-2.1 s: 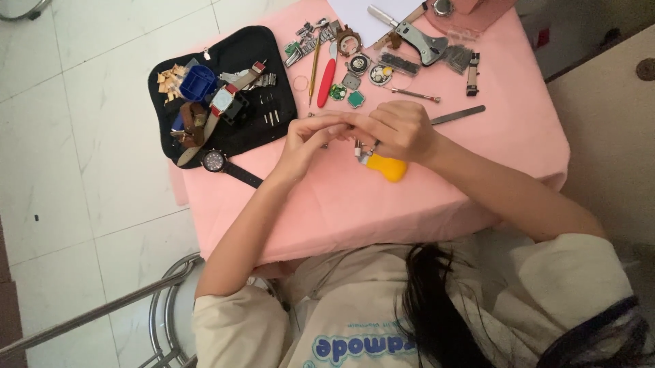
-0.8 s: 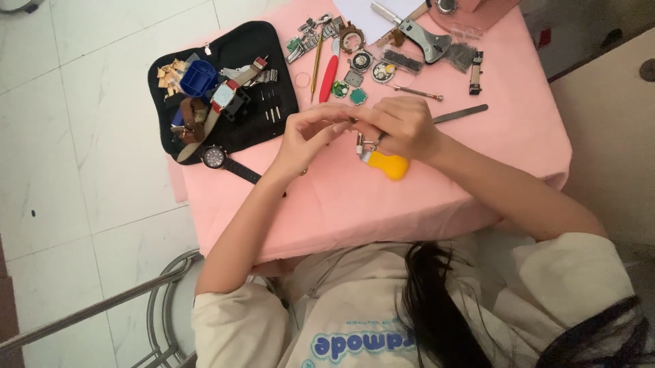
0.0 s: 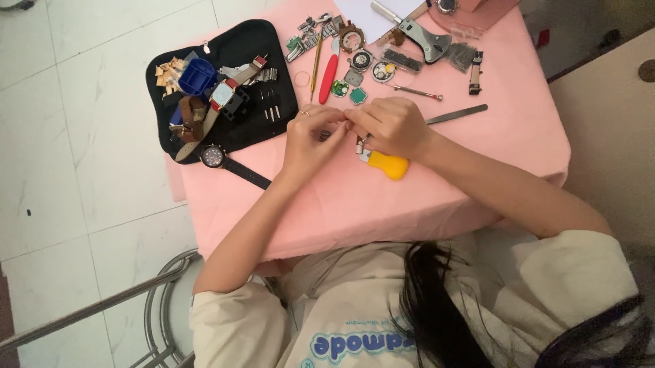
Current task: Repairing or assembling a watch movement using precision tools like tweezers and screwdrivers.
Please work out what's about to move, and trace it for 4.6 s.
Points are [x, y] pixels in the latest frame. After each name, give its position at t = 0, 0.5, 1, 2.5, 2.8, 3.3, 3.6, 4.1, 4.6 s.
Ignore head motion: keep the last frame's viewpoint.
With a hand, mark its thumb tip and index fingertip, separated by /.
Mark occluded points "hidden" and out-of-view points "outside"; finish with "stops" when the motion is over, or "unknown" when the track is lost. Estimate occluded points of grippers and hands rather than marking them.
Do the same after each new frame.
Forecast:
metal pin punch: [365, 138] [366, 138] [367, 139] [372, 141] [374, 147] stops

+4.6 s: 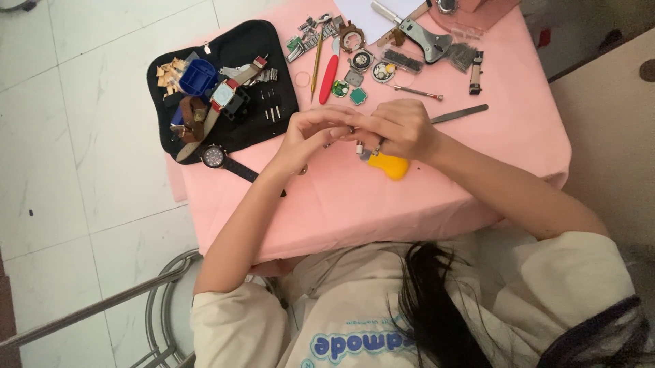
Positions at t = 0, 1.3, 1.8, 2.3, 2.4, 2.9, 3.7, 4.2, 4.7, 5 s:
metal pin punch: [377, 147] [367, 121] [368, 120] [371, 118] [376, 113] [374, 115] stops
left hand: [337, 129]/[352, 120] [340, 135]/[340, 123] [340, 129]/[348, 126] [344, 131]/[348, 125] [345, 129]/[348, 125] [345, 130]/[351, 126] [343, 139]/[351, 128] [343, 144]/[354, 127] [339, 137]/[352, 126] [341, 134]/[353, 125]

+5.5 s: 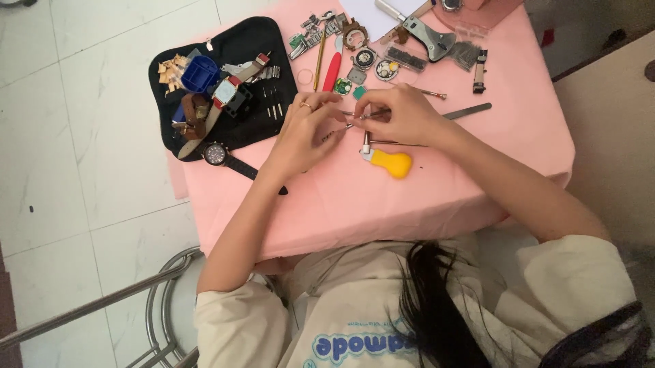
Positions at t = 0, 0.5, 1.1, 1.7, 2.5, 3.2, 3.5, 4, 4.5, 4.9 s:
small watchmaker's hammer: [386, 142] [386, 142] [386, 142] [386, 142] [386, 142] [386, 142] [386, 142] [386, 142] [401, 149] [407, 119]
metal pin punch: [374, 114] [373, 114] [366, 112] [366, 118] [365, 123] [356, 116] stops
left hand: [341, 136]/[344, 122] [347, 139]/[344, 125] [345, 136]/[345, 125] [346, 136]/[345, 125] [346, 138]/[346, 126] [343, 139]/[348, 113] [351, 139]/[356, 117] [356, 128]/[357, 121] [357, 127]/[358, 122] [354, 129]/[354, 126]
right hand: [362, 127]/[360, 117] [363, 129]/[361, 119] [360, 107]/[360, 104] [357, 118]/[355, 115] [356, 125]/[356, 123] [348, 118]/[350, 116] [349, 120]/[350, 119] [361, 125]/[357, 99] [444, 163]/[441, 150] [470, 132]/[464, 128]

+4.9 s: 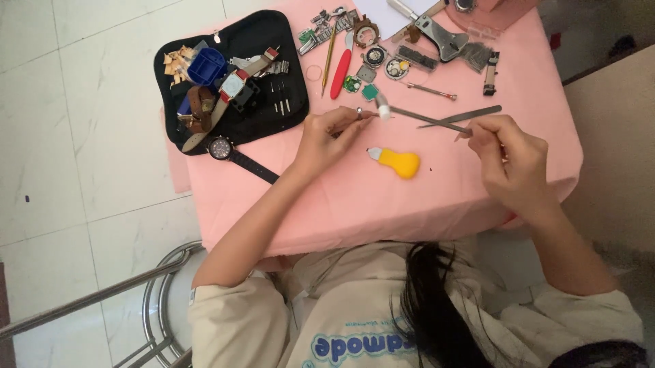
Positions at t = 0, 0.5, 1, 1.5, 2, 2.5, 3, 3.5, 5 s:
small watchmaker's hammer: [418, 117] [402, 116] [403, 114] [400, 111] [404, 115] [370, 104] stops
metal pin punch: [359, 112] [363, 117] [361, 116] [362, 118] [362, 119] [368, 114] [378, 117] [377, 117] [375, 125]
left hand: [360, 125]/[359, 123] [361, 128]/[362, 122] [361, 127]/[364, 119] [364, 131]/[361, 131] [369, 128]/[368, 125] [366, 136]/[369, 129] [356, 149]/[355, 122] [361, 144]/[357, 125] [355, 140]/[356, 129]
right hand: [477, 132]/[471, 128] [464, 127]/[453, 126] [461, 121]/[454, 136] [459, 117]/[451, 131] [449, 122]/[446, 125] [366, 120]/[368, 113] [372, 121]/[372, 117] [371, 120]/[370, 114] [370, 128]/[370, 123]

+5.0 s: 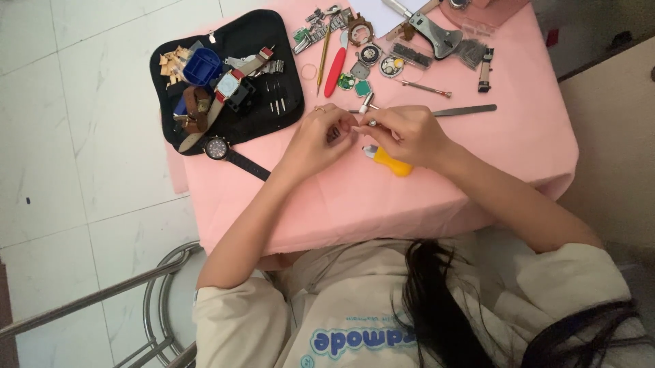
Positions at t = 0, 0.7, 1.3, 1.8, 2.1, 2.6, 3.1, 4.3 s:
left hand: [351, 139]/[352, 128] [349, 135]/[354, 125] [351, 131]/[355, 120] [350, 128]/[353, 121] [348, 132]/[353, 121] [347, 132]/[352, 123] [348, 125]/[353, 117] [350, 126]/[352, 117]

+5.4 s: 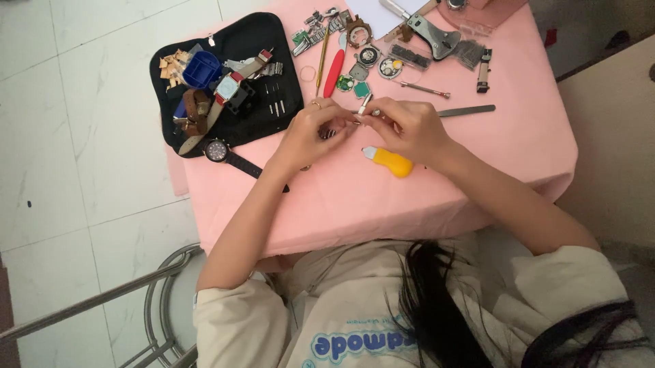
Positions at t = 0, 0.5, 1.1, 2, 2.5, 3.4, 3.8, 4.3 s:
metal pin punch: [376, 113] [375, 111] [357, 104] [361, 115] [361, 115] [362, 110] stops
right hand: [370, 117]/[370, 111] [371, 116]/[371, 109] [354, 105]/[361, 103] [356, 118]/[358, 114] [355, 119]/[358, 115] [358, 114]/[358, 109] [359, 102]/[364, 103] [358, 102]/[364, 102]

